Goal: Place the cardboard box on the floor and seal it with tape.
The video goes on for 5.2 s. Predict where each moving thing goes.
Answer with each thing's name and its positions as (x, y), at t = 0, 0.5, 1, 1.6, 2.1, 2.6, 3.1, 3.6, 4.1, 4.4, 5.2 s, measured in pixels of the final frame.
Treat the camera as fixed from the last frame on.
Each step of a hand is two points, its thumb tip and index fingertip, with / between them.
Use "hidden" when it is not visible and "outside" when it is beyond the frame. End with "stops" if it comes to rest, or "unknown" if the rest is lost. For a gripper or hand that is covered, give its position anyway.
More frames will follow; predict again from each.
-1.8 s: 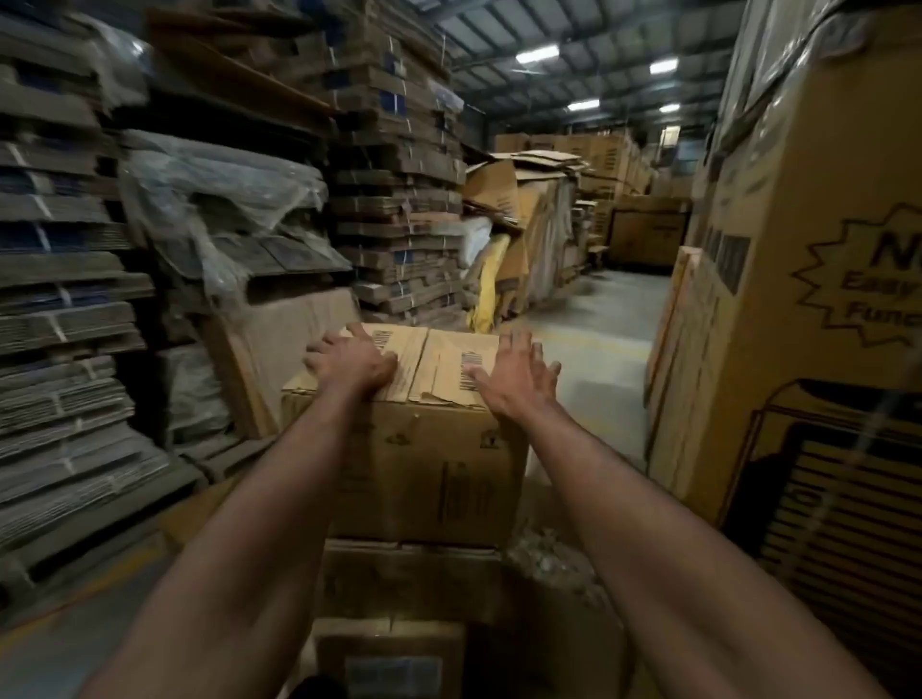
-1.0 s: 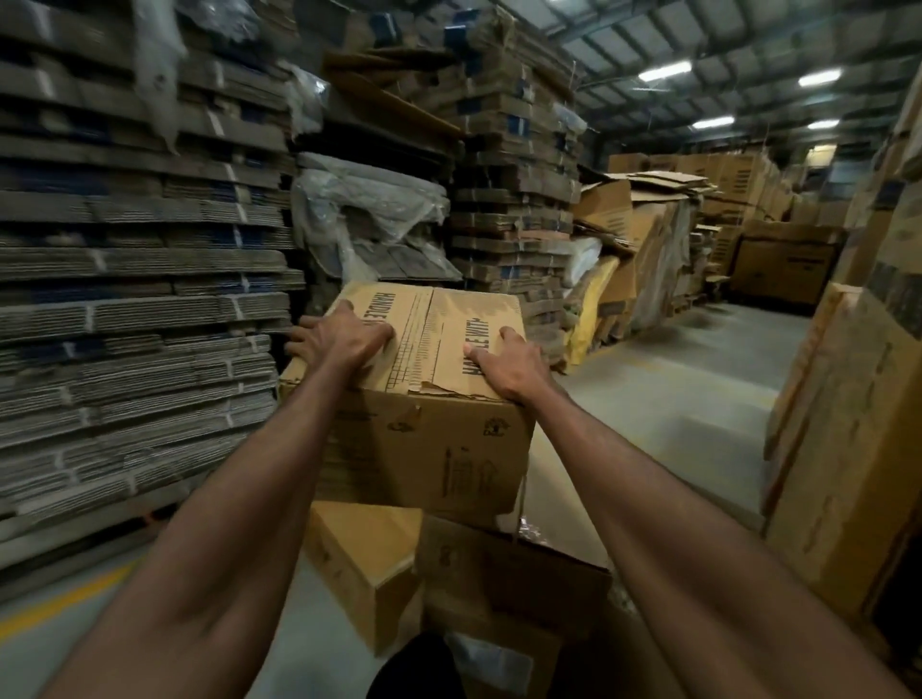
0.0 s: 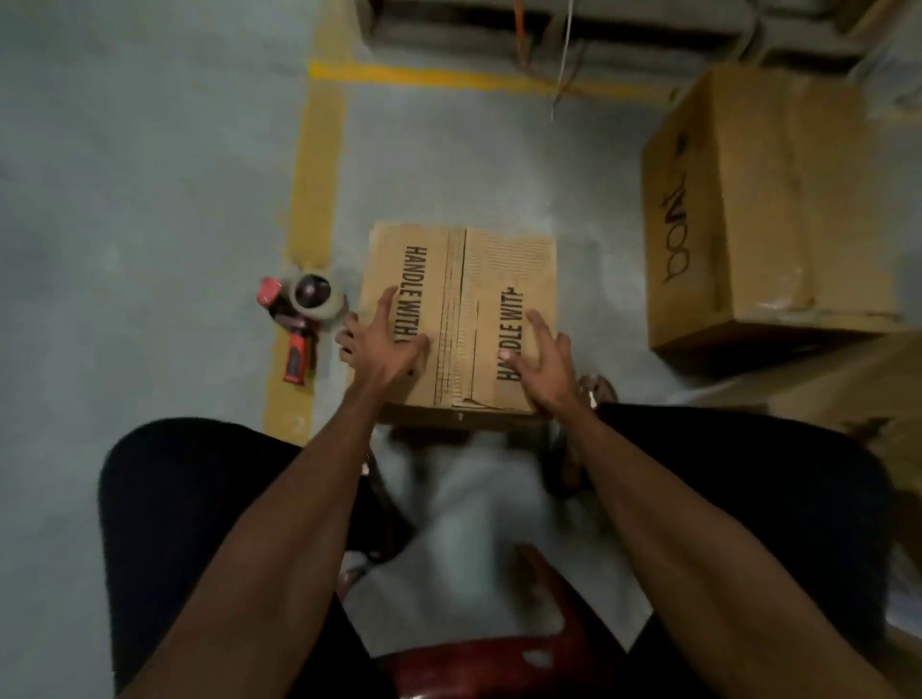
cardboard box printed HANDLE WITH CARE: (458, 323) (462, 370) (442, 378) (449, 372) (442, 371) (442, 371) (457, 377) (430, 400) (437, 392) stops
red and black tape dispenser with clear tape roll: (301, 311) (301, 311) (301, 311) (301, 311) (297, 304) (301, 297) (339, 287) (459, 321) (473, 368) (507, 421) (522, 446)
left hand: (431, 340)/(394, 295) (448, 391)/(412, 323) (418, 387)/(429, 309) (369, 359)/(374, 340) (303, 317)/(281, 326) (317, 325)/(297, 332) (351, 321)/(326, 343) (454, 390)/(459, 385) (462, 451)/(467, 450) (472, 512)/(478, 527) (491, 530)/(499, 542)
right hand: (497, 357)/(528, 320) (478, 430)/(527, 376) (456, 476)/(494, 421) (395, 436)/(383, 350) (386, 433)/(364, 352) (390, 431)/(368, 353) (451, 417)/(455, 346) (491, 430)/(522, 371) (528, 381)/(509, 391) (544, 445)/(535, 449) (551, 454)/(542, 441)

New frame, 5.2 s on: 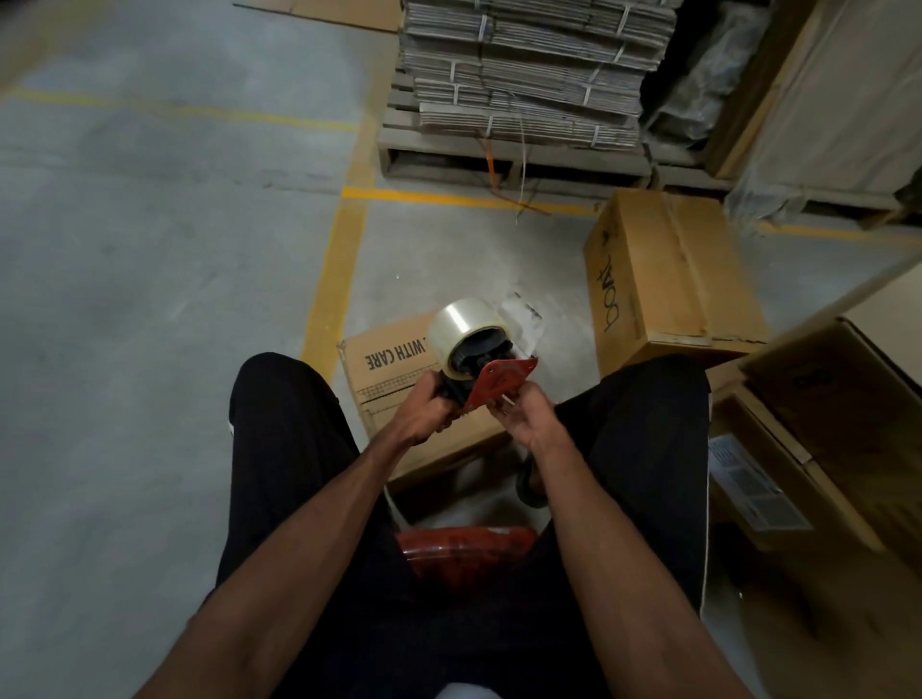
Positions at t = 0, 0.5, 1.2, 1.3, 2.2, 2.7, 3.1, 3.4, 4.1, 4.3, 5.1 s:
cardboard box printed HANDLE WITH CARE: (428, 401) (428, 401) (428, 401) (428, 401) (428, 401) (428, 401) (441, 396) (442, 388) (447, 383) stops
red and black tape dispenser with clear tape roll: (478, 355) (476, 352) (435, 360) (434, 365) (432, 367) (434, 366) (450, 354) (448, 353) (388, 361) (375, 363) (338, 373)
left hand: (460, 412)/(464, 414) (465, 397)/(468, 392) (408, 394)/(406, 394) (404, 397)/(402, 397) (402, 395)/(396, 398) (404, 393)/(394, 395) (413, 379)/(405, 376) (410, 374)/(402, 369) (349, 376)/(339, 370) (334, 377)/(326, 371) (295, 387)/(287, 380)
right hand: (505, 392)/(497, 380) (515, 370)/(505, 362) (513, 344)/(518, 350) (511, 346)/(516, 352) (502, 356)/(504, 358) (491, 344)/(497, 346) (492, 357)/(509, 342) (472, 368)/(483, 356) (467, 374)/(468, 364) (469, 371)/(469, 363) (398, 380)/(403, 367)

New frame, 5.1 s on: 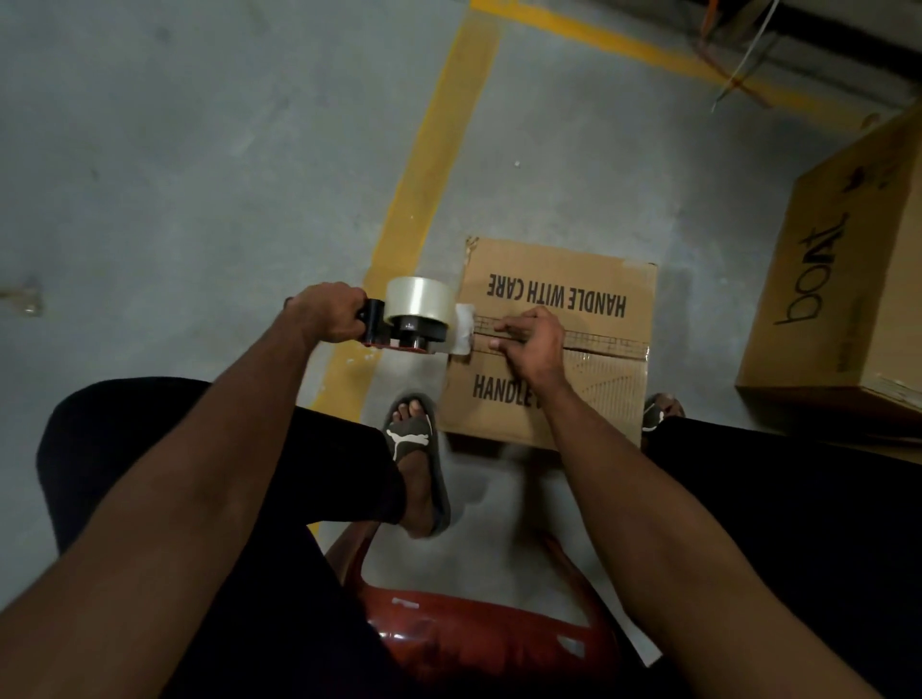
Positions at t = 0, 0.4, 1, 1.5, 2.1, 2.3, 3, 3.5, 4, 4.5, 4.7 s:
cardboard box printed HANDLE WITH CARE: (550, 346) (551, 347) (603, 293) (605, 294) (599, 293) (597, 295) (599, 292) (600, 289) (601, 298) (570, 324) (571, 326)
red and black tape dispenser with clear tape roll: (415, 319) (424, 325) (519, 376) (502, 376) (501, 369) (501, 369) (444, 340) (399, 321) (398, 329) stops
left hand: (359, 326)/(351, 309) (372, 339)/(364, 323) (495, 419)/(480, 422) (491, 414)/(474, 410) (496, 402)/(479, 408) (493, 403)/(477, 411) (434, 377)/(420, 381) (414, 357)/(381, 350) (539, 363)/(556, 359) (480, 326)/(485, 331) (496, 326)/(500, 320)
right hand: (489, 346)/(499, 328) (414, 386)/(496, 331) (560, 394)/(568, 317) (505, 354)/(543, 338) (475, 387)/(533, 342) (475, 386)/(532, 343) (529, 358)/(547, 340) (520, 340)/(546, 333) (543, 403)/(567, 357) (509, 352)/(505, 334) (515, 342)/(504, 315)

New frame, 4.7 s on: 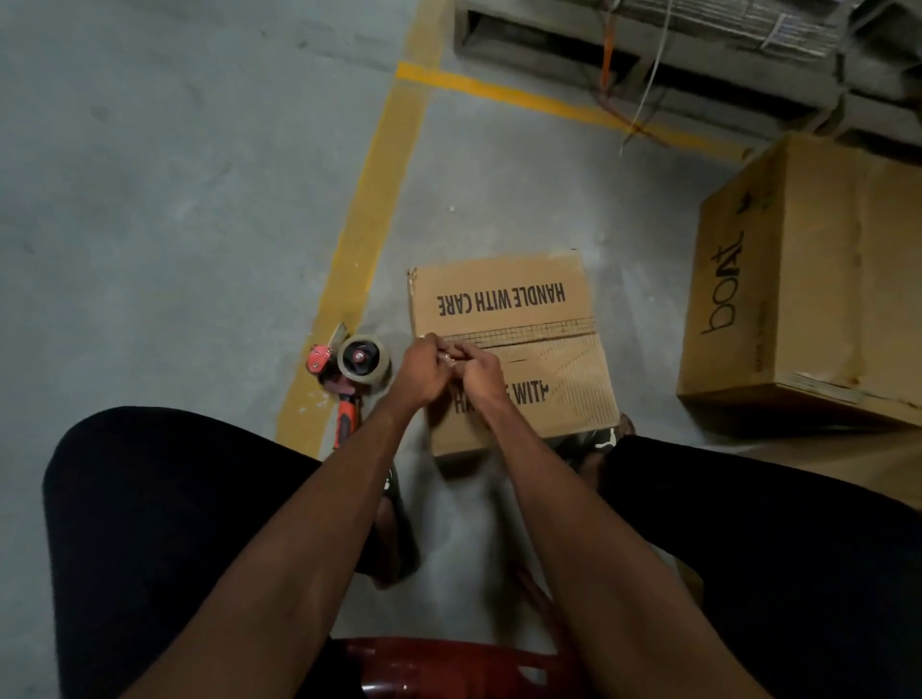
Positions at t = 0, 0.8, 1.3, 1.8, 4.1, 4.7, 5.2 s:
cardboard box printed HANDLE WITH CARE: (511, 353) (502, 353) (494, 351) (507, 351) (494, 417) (487, 417) (487, 429)
red and black tape dispenser with clear tape roll: (349, 373) (349, 373) (349, 373) (349, 373) hidden (319, 294) (532, 405)
left hand: (436, 360)/(441, 354) (490, 355)/(492, 342) (496, 357)/(492, 339) (428, 381)/(400, 390) unknown
right hand: (456, 374)/(444, 348) (589, 345)/(582, 333) (575, 346)/(599, 340) (466, 366)/(463, 322) (396, 401)/(414, 324) (439, 398)/(448, 365) (573, 377)/(546, 380)

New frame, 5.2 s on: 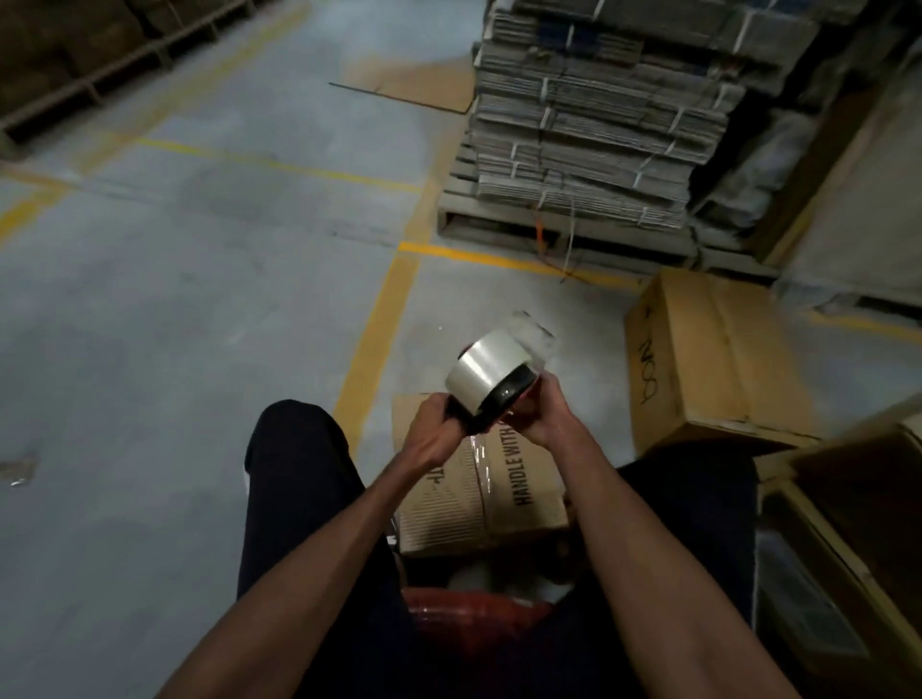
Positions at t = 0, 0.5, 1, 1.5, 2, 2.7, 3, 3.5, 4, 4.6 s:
cardboard box printed HANDLE WITH CARE: (478, 473) (478, 473) (478, 473) (478, 473) (478, 473) (478, 473) (478, 473) (478, 473) (471, 469) (466, 453)
red and black tape dispenser with clear tape roll: (493, 378) (499, 369) (445, 363) (471, 372) (477, 380) (459, 376) (458, 386) (457, 388) (454, 387) (440, 376)
left hand: (484, 423)/(482, 430) (478, 437)/(480, 439) (457, 425)/(454, 425) (452, 440)/(448, 439) (476, 444)/(469, 429) (428, 396)/(418, 391) (428, 403)/(419, 394) (425, 405)/(416, 393) (426, 406)/(416, 392) (422, 402)/(410, 399)
right hand: (515, 367)/(502, 374) (547, 375)/(524, 388) (511, 358)/(486, 393) (508, 393)/(499, 395) (522, 394)/(514, 394) (543, 372)/(543, 377) (534, 379)/(535, 384) (532, 382)/(533, 385) (525, 385)/(539, 393) (482, 378)/(496, 369)

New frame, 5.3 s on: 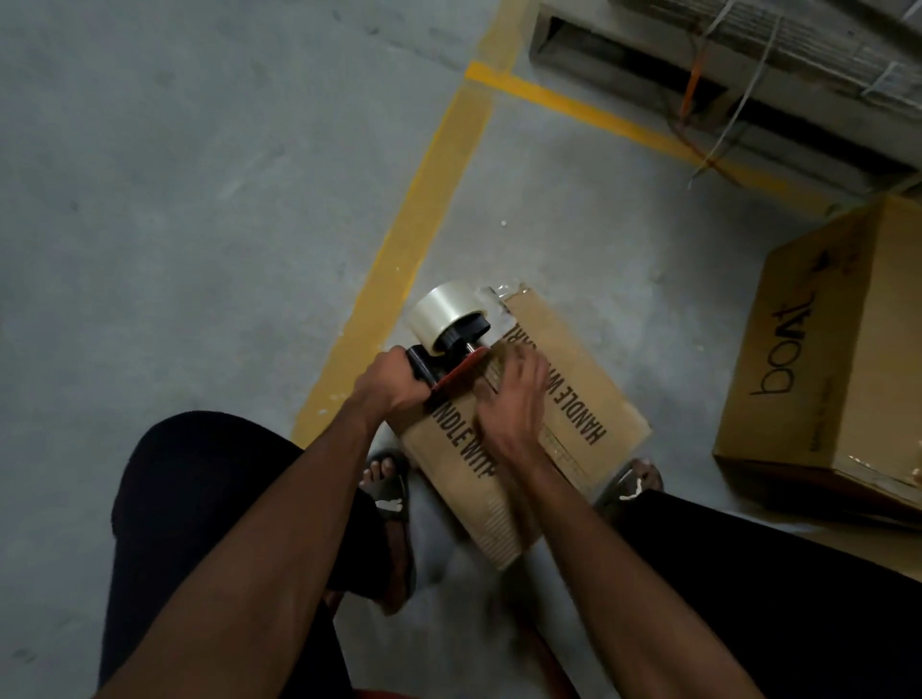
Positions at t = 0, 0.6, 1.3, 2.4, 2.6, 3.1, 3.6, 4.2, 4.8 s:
cardboard box printed HANDLE WITH CARE: (519, 422) (554, 405) (558, 401) (553, 400) (553, 399) (564, 378) stops
red and black tape dispenser with clear tape roll: (451, 337) (480, 340) (429, 400) (396, 438) (396, 443) (419, 418) (424, 417) (417, 411) (406, 428)
left hand: (438, 384)/(420, 378) (461, 396)/(447, 385) (403, 457)/(401, 450) (384, 495)/(371, 493) (380, 500)/(370, 498) (403, 468)/(387, 468) (408, 467)/(390, 465) (410, 465)/(391, 459) (384, 472)/(373, 469)
right hand: (474, 375)/(506, 345) (475, 488)/(509, 390) (483, 488)/(511, 385) (435, 458)/(452, 362) (436, 459)/(450, 362) (454, 433)/(466, 341) (459, 427)/(468, 335) (380, 444)/(444, 390) (411, 391)/(449, 409)

